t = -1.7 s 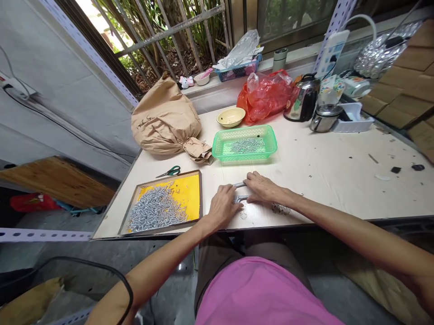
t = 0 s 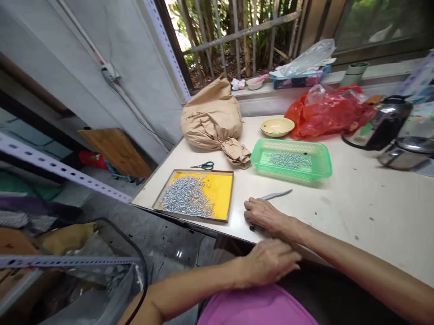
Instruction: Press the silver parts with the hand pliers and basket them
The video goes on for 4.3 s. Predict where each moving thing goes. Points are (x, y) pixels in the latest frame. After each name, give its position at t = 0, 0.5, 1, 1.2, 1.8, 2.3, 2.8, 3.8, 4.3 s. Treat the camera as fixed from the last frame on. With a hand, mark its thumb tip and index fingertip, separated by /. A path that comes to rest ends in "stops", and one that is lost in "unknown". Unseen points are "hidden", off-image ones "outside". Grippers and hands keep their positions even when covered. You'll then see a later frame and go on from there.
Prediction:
silver hand press pliers: (264, 206) (264, 215) (264, 215) (264, 216) (260, 215) (260, 215) (260, 215) (267, 211) (268, 211)
small silver metal part: hidden hidden hidden hidden (207, 209) hidden hidden (253, 215) (254, 218)
left hand: (294, 266)/(295, 257) (202, 199)/(204, 201) (205, 201)/(206, 203) (205, 198)/(207, 199) (210, 206)/(205, 206) (206, 204)/(202, 206) (204, 199)/(201, 197) (259, 216)/(251, 217) (256, 219)/(252, 221)
right hand: (248, 219)/(251, 222) (284, 160)/(282, 157) (277, 205)/(270, 199) (266, 202)/(261, 201) (206, 202)/(207, 206) (204, 201)/(201, 201) (217, 197)/(214, 200) (275, 217)/(275, 216) (276, 217)/(276, 217)

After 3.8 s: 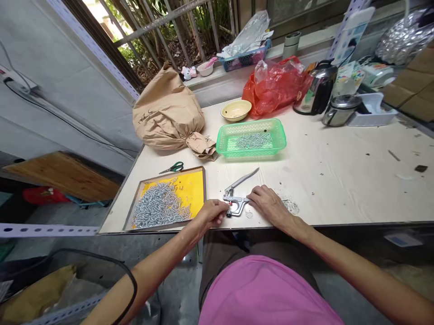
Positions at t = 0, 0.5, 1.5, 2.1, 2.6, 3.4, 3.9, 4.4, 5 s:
silver hand press pliers: (239, 199) (240, 199) (236, 200) (239, 202) (239, 202) (244, 197) (248, 194) (248, 194) (232, 203)
left hand: (233, 205)/(227, 209) (232, 209)/(229, 212) (234, 214)/(228, 215) (236, 213)/(229, 217) (237, 214)/(228, 218) (244, 211)/(243, 197) (250, 202)/(246, 192) (249, 200)/(247, 191) (273, 223)/(269, 207)
right hand: (249, 201)/(249, 200) (249, 201)/(251, 201) (235, 209)/(226, 209) (245, 189)/(234, 183) (255, 211)/(243, 179) (252, 203)/(249, 190) (255, 200)/(253, 191) (252, 199)/(253, 190) (239, 188)/(239, 189)

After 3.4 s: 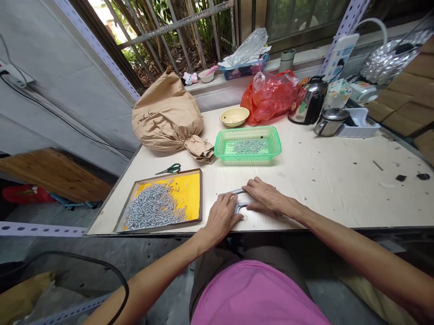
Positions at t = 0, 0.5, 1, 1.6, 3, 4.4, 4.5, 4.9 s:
silver hand press pliers: (239, 200) (243, 197) (244, 198) (228, 206) (227, 211) (236, 198) stops
left hand: (239, 214)/(239, 200) (245, 205)/(242, 195) (244, 203)/(243, 195) (267, 227)/(264, 211) (184, 211)/(185, 214) (229, 204)/(226, 210) (229, 205)/(226, 212) (231, 207)/(226, 214)
right hand: (247, 207)/(244, 194) (250, 204)/(249, 195) (247, 203)/(248, 194) (235, 192)/(235, 192) (232, 194)/(227, 189) (253, 199)/(250, 201) stops

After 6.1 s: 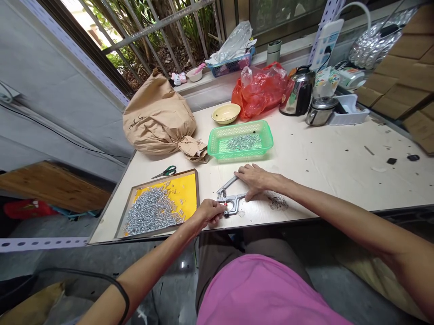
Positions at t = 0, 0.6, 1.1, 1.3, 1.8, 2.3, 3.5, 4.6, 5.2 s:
silver hand press pliers: (233, 196) (232, 196) (241, 190) (241, 190) (242, 192) (224, 201) (216, 200) (225, 192) (227, 198)
left hand: (231, 207)/(223, 215) (226, 205)/(223, 210) (241, 200)/(239, 182) (243, 199)/(239, 185) (243, 198)/(240, 192) (261, 218)/(256, 203) (183, 206)/(182, 206) (225, 231)/(231, 226) (225, 232)/(232, 226)
right hand: (246, 200)/(236, 177) (245, 198)/(244, 186) (249, 201)/(243, 183) (249, 198)/(246, 187) (248, 196)/(247, 191) (244, 178)/(246, 180) (219, 209)/(220, 214) (227, 208)/(227, 209) (225, 197)/(224, 201)

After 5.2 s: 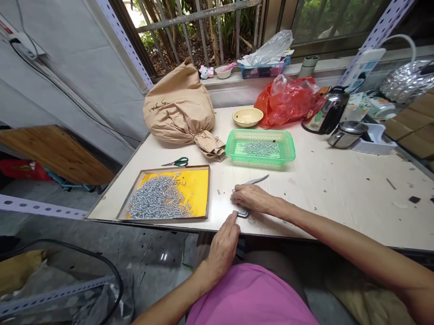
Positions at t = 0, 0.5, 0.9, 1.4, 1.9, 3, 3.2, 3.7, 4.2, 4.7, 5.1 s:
silver hand press pliers: (244, 200) (246, 197) (246, 197) (249, 199) (250, 199) (247, 199) (247, 198) (255, 196) (258, 196) (257, 197) (250, 201)
left hand: (234, 234)/(242, 229) (235, 230)/(240, 229) (238, 201)/(235, 206) (240, 203)/(234, 209) (239, 206)/(234, 212) (241, 207)/(233, 213) (241, 207)/(233, 214) (250, 205)/(252, 191) (253, 205)/(253, 194) (253, 201)/(251, 198) (248, 206)/(247, 191)
right hand: (238, 199)/(236, 202) (220, 191)/(218, 193) (290, 206)/(287, 208) (262, 207)/(259, 206) (267, 204)/(263, 208) (258, 207)/(251, 183) (258, 205)/(251, 185) (258, 204)/(250, 185) (260, 204)/(261, 195) (257, 200)/(259, 197) (259, 201)/(254, 191)

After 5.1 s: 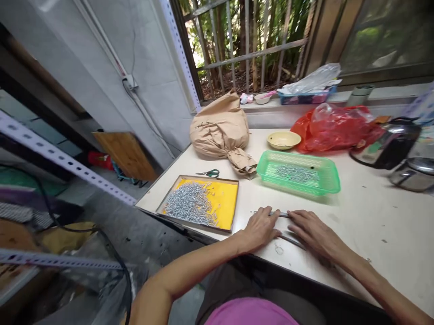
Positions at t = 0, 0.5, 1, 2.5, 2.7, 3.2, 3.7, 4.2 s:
silver hand press pliers: (281, 225) (270, 230) (266, 227) (285, 230) (288, 230) (300, 231) (272, 214) (273, 212)
small silver metal part: hidden hidden hidden (274, 228) (279, 229) (272, 224) (266, 220) (261, 216)
left hand: (277, 230)/(278, 214) (209, 210)/(210, 213) (209, 207)/(209, 209) (278, 232)/(272, 234) (282, 231)/(278, 234) (276, 214)/(272, 217) (257, 218)/(253, 221) (263, 215)/(259, 218)
right hand: (290, 227)/(285, 216) (294, 218)/(284, 213) (295, 217)/(285, 213) (309, 219)/(311, 219) (317, 223)/(314, 221) (331, 224)/(325, 220) (284, 200)/(283, 200) (283, 218)/(282, 214)

